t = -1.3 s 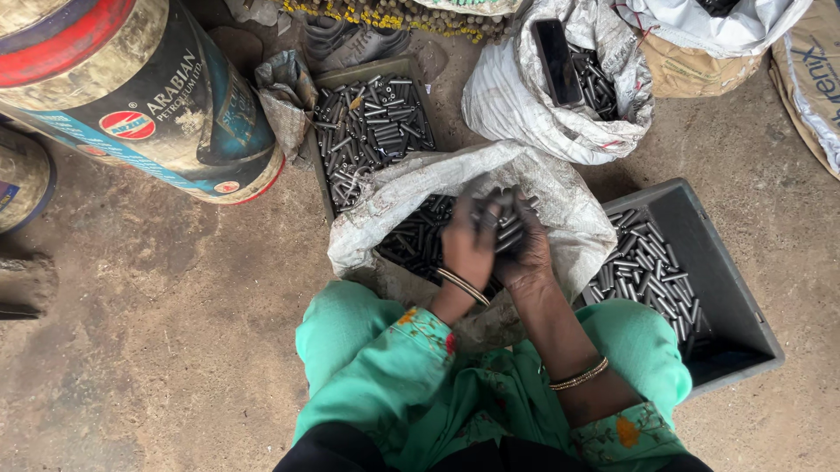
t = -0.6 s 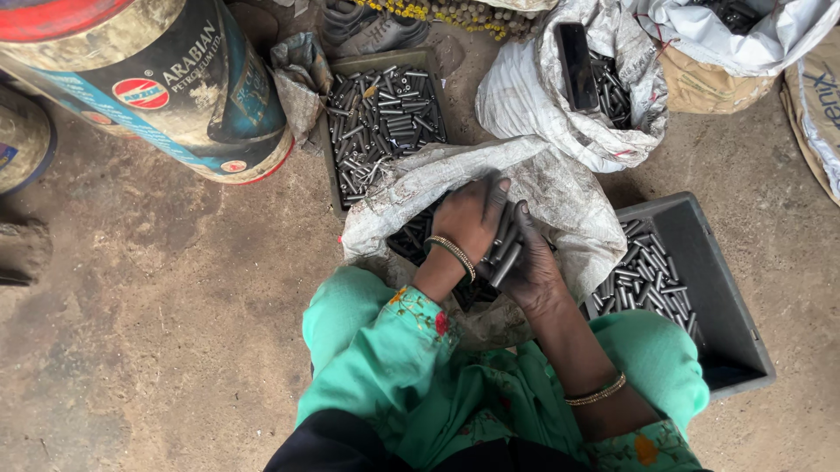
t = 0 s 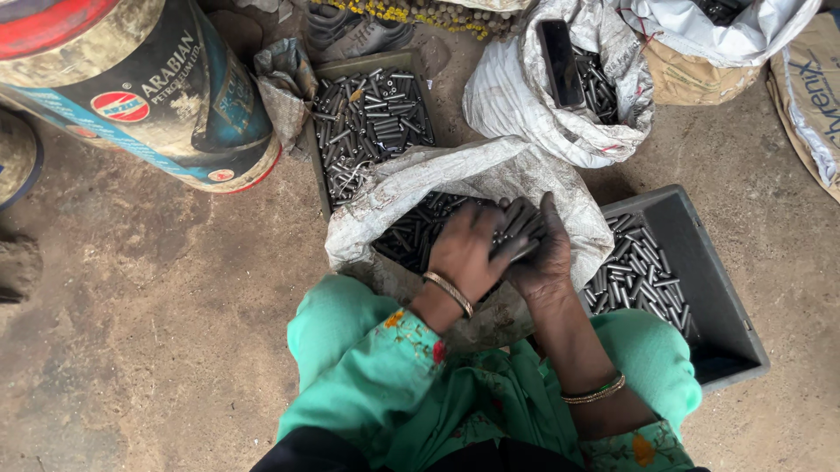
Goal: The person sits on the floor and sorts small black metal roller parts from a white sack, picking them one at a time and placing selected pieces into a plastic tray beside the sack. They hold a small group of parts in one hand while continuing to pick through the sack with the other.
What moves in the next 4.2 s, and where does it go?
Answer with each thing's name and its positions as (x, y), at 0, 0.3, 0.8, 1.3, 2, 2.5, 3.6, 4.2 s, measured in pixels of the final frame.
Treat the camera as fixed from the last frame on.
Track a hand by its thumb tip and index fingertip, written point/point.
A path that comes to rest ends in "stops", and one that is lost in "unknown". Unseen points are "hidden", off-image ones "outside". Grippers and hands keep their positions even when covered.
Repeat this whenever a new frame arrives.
bunch of black metal rollers: (517, 227) (522, 219) (518, 227) (501, 237) (488, 231) (476, 239) (497, 252) (620, 320)
left hand: (522, 242)/(501, 223) (525, 261)/(506, 251) (526, 233)/(515, 222) (440, 201)/(490, 212) (422, 198)/(471, 194) (420, 203)/(469, 196) (429, 199)/(478, 203) (415, 185)/(446, 187)
right hand: (552, 196)/(520, 204) (564, 190)/(524, 190) (527, 198)/(521, 196) (496, 235)/(490, 227) (466, 240)/(516, 209) (452, 248)/(497, 217) (466, 257)/(509, 237) (620, 306)/(634, 293)

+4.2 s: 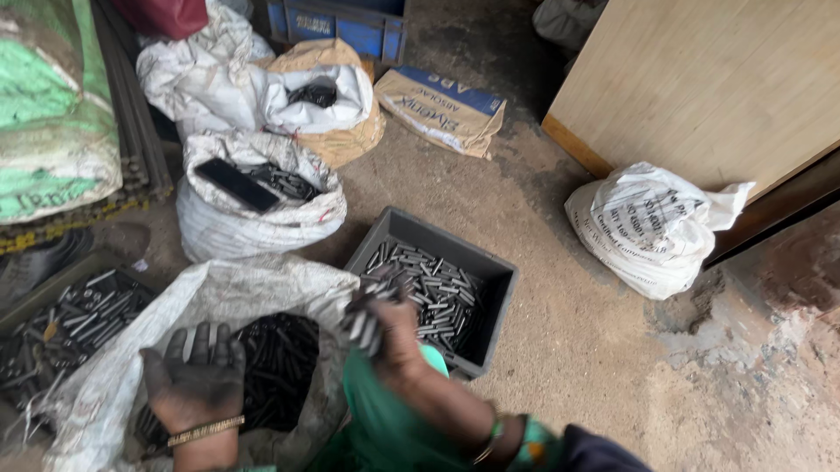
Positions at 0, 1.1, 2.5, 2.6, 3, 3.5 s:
bunch of black metal rollers: (371, 311) (607, 337) (551, 301) (536, 290) hidden hidden
small handful of metal rollers: hidden hidden hidden hidden (239, 362) (214, 302)
left hand: (139, 351)/(187, 328) (184, 351)/(191, 351) (205, 348)/(206, 346) (211, 342)/(210, 339) (214, 329)/(215, 327) (188, 288)/(189, 281)
right hand: (358, 303)/(368, 287) (636, 295)/(637, 309) (559, 267)/(562, 274) (542, 259)/(545, 262) (470, 247)/(472, 229) outside/(259, 427)

